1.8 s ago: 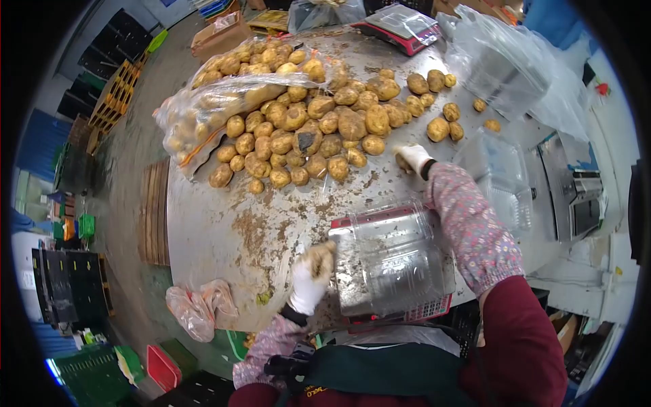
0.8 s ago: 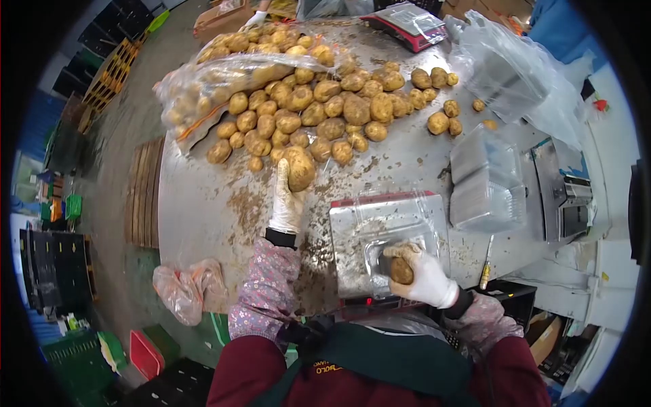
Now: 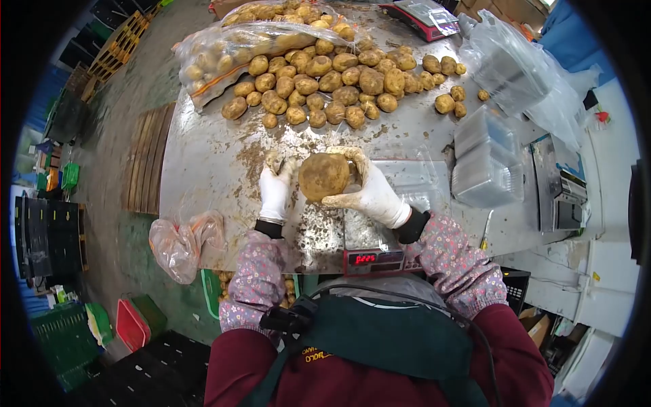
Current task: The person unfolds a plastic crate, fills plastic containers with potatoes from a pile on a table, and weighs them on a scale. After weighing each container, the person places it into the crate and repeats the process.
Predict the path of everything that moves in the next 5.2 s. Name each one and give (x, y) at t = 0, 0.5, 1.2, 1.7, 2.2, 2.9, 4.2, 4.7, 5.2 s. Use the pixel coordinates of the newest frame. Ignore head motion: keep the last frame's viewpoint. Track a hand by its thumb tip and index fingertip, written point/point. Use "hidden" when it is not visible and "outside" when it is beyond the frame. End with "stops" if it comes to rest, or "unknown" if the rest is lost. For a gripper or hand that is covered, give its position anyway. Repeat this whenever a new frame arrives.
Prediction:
clear plastic clamshell container: (409, 193) (409, 193) (409, 193) (409, 193) (409, 193) (407, 219) (492, 325) (436, 364) hidden
clear plastic clamshell container: hidden hidden hidden hidden hidden hidden (518, 199) (505, 173) (422, 201)
large golden potato: (414, 208) (412, 210) (436, 211) (422, 219) (422, 219) (424, 217) (488, 332) hidden hidden
large brown potato: (323, 177) (316, 176) (411, 227) (397, 227) (397, 227) (398, 224) (502, 319) hidden hidden
left hand: (290, 158)/(288, 151) (324, 181)/(316, 160) (415, 237)/(418, 214) (364, 201)/(360, 182) (300, 198)/(297, 185) (384, 230)/(373, 201) (509, 199)/(518, 186) (498, 175)/(494, 171) (418, 243)/(427, 234)
right hand: (326, 202)/(333, 156) (325, 203)/(330, 149) (424, 214)/(446, 191) (466, 204)/(474, 185) (452, 179)/(454, 164) (457, 222)/(447, 228) (496, 338)/(497, 328) (436, 371)/(431, 364) (517, 301)/(523, 297)

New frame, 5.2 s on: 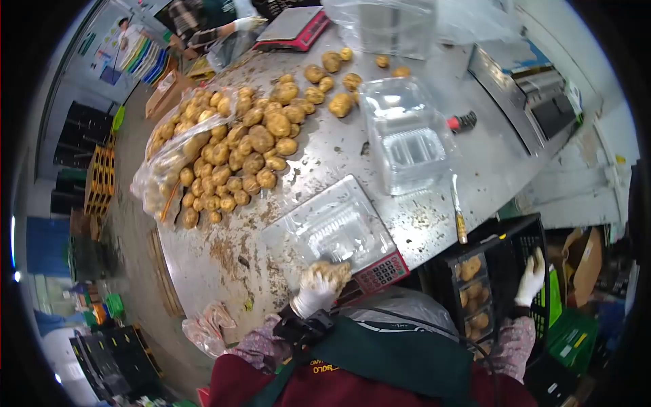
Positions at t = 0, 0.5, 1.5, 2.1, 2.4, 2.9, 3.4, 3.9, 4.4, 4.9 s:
clear plastic clamshell container: (336, 232) (315, 239) (323, 242) stops
oval golden potato: (278, 124) (278, 124) (249, 238) (290, 256) (340, 257) (328, 248) (328, 257) stops
large round brown potato: (261, 138) (261, 138) (255, 139) (251, 123) (269, 141) (312, 169) (257, 212) (249, 233) (308, 208) (332, 249)
left hand: (345, 275)/(346, 264) (263, 261)/(257, 251) (219, 241)/(229, 230) (254, 259)/(270, 236) (335, 271)/(325, 245) (324, 253)/(320, 238) (241, 229)/(263, 223) (227, 239)/(242, 223) (295, 245)/(282, 227) (283, 256)/(277, 245)
right hand: (531, 259)/(538, 250) (269, 122)/(278, 112) (251, 157)/(257, 131) (257, 102)/(237, 120) (258, 169)/(249, 135) (303, 146)/(283, 151) (245, 184)/(237, 195) (229, 202)/(227, 204) (295, 236)/(303, 182) (316, 230)/(330, 206)

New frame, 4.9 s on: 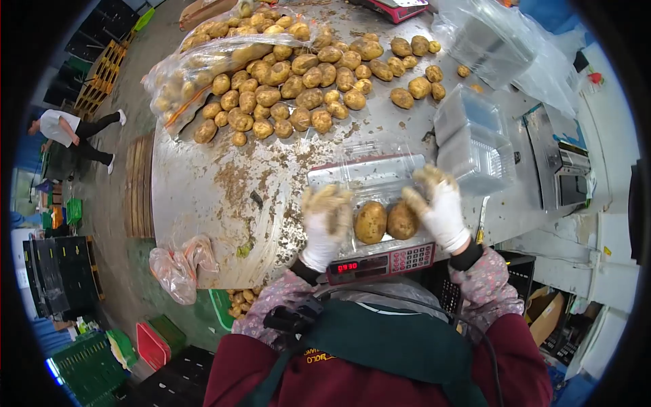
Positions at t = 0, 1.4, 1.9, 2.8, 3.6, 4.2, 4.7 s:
clear plastic clamshell container: (384, 209) (384, 209) (384, 209) (387, 218) (460, 271) (497, 281) (488, 278)
clear plastic clamshell container: hidden hidden hidden hidden (512, 173) (501, 160) (478, 153)
oval golden potato: (370, 222) (370, 222) (370, 222) (364, 220) (445, 241) (490, 278) hidden
large round brown potato: (403, 219) (405, 222) (411, 226) (409, 224) (463, 287) (505, 278) hidden
small round brown potato: (321, 120) (328, 166) (349, 178) (388, 202) (471, 261) hidden hidden
left hand: (349, 209)/(347, 194) (306, 161)/(328, 158) (408, 209)/(409, 190) (356, 249)/(354, 243) (460, 235)/(463, 225) (494, 184)/(488, 179) (458, 216)/(471, 204)
right hand: (405, 195)/(419, 177) (410, 216)/(411, 199) (423, 223)/(426, 209) (431, 244)/(426, 236) (483, 282)/(474, 259) (505, 288)/(500, 279) (520, 278)/(515, 281)

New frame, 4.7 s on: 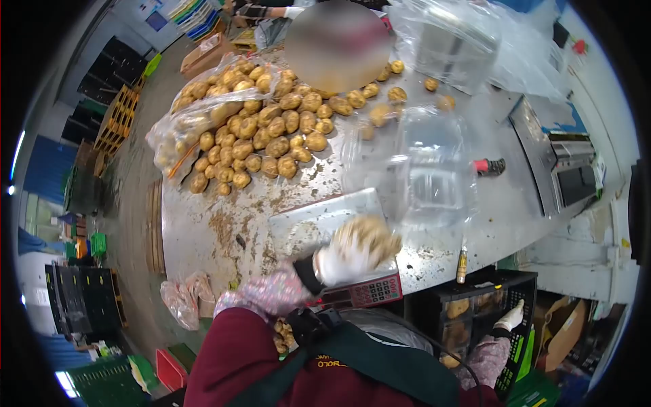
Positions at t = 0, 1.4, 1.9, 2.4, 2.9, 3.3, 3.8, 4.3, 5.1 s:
clear plastic clamshell container: (407, 178) (343, 252) stops
round dark brown potato: hidden (246, 167) (259, 177) (248, 163) (264, 154) (289, 157) (339, 185) (341, 243) (350, 250)
mottled golden potato: hidden (258, 170) (264, 172) (271, 174) (284, 173) (308, 181) (356, 221) (354, 244) (350, 276)
round golden potato: hidden hidden hidden (240, 150) (240, 150) (238, 151) (221, 180) (321, 254) (322, 261)
round golden potato: hidden (229, 180) (229, 180) (231, 174) (229, 184) (228, 194) (225, 211) (260, 238) (325, 283)
left hand: (385, 250)/(394, 237) (188, 300)/(178, 288) (184, 244)/(172, 227) (248, 180)/(243, 169) (224, 163)/(218, 154) (238, 151)/(236, 144) (208, 194)/(227, 183) (329, 270)/(310, 248) (300, 272)/(302, 263)
right hand: (522, 298)/(519, 301) (233, 192)/(239, 185) (272, 187)/(256, 172) (256, 147)/(254, 161) (275, 135)/(264, 151) (304, 136)/(286, 153) (359, 169)/(328, 181) (338, 253)/(361, 226) (365, 259)/(362, 238)

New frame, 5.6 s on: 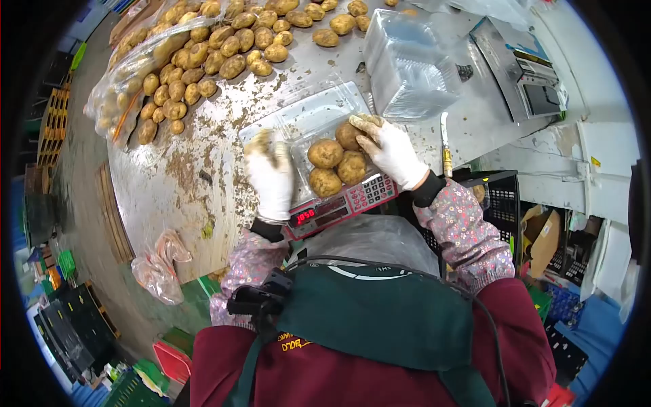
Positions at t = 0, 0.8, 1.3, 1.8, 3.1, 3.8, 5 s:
clear plastic clamshell container: (334, 155) (334, 157) (335, 158) (336, 158) (471, 228) hidden hidden
clear plastic clamshell container: hidden hidden hidden (415, 73) (429, 66) (322, 141) (322, 147)
round golden potato: (324, 182) (316, 175) (314, 174) (316, 175) hidden hidden hidden
oval brown potato: (325, 38) (325, 38) (325, 38) (325, 38) (325, 38) (325, 38) (287, 25)
smooth yellow potato: hidden hidden hidden hidden (343, 22) (343, 22) (221, 51)
left hand: (280, 142)/(266, 132) (301, 191)/(299, 181) (298, 189)/(295, 180) (295, 191)/(292, 181) (427, 73)/(427, 68) (313, 186)/(310, 169) (217, 82)/(191, 79)
right hand: (358, 139)/(357, 124) (386, 171)/(381, 169) (379, 179)/(378, 174) (382, 181)/(378, 174) (475, 235)/(465, 242) (322, 59)/(321, 37) (287, 21)/(267, 28)

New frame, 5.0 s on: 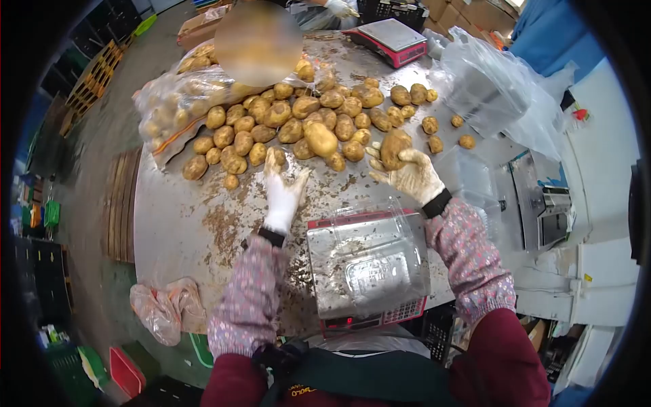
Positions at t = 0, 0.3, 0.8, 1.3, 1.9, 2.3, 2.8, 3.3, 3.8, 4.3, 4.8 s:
clear plastic clamshell container: (378, 270) (378, 270) (378, 270) (378, 270) (378, 270) (378, 270) (378, 270) (378, 270) (379, 274) (380, 270) (455, 319)
oval brown potato: (395, 149) (420, 212) (390, 280) (390, 280) (390, 280) (390, 280) (402, 290) (404, 292) (400, 289) (400, 286) (457, 341)
long brown potato: (304, 149) (320, 165) (296, 195) (279, 225) (375, 285) (370, 280) (370, 280) (370, 280) (370, 279) (372, 272) (474, 309)
smooth yellow potato: (320, 139) (353, 149) (353, 149) (355, 153) (411, 211) (436, 261) (418, 262) (403, 267) (398, 264) (400, 260) (471, 335)
left hand: (304, 170)/(276, 151) (336, 179)/(322, 155) (282, 174)/(293, 175) (255, 208)/(273, 202) (374, 279)/(377, 267) (334, 263)/(340, 247) (395, 302)/(406, 281) (307, 247)/(301, 235) (352, 308)/(343, 287) (343, 302)/(342, 293) (460, 293)/(462, 275)
right hand: (403, 152)/(377, 142) (426, 211)/(405, 203) (397, 209)/(395, 198) (350, 161)/(346, 142) (411, 200)/(400, 210) (436, 263)/(442, 240) (411, 272)/(418, 246) (471, 263)/(465, 251) (424, 301)/(420, 294) (419, 298)/(418, 295) (481, 326)/(475, 312)

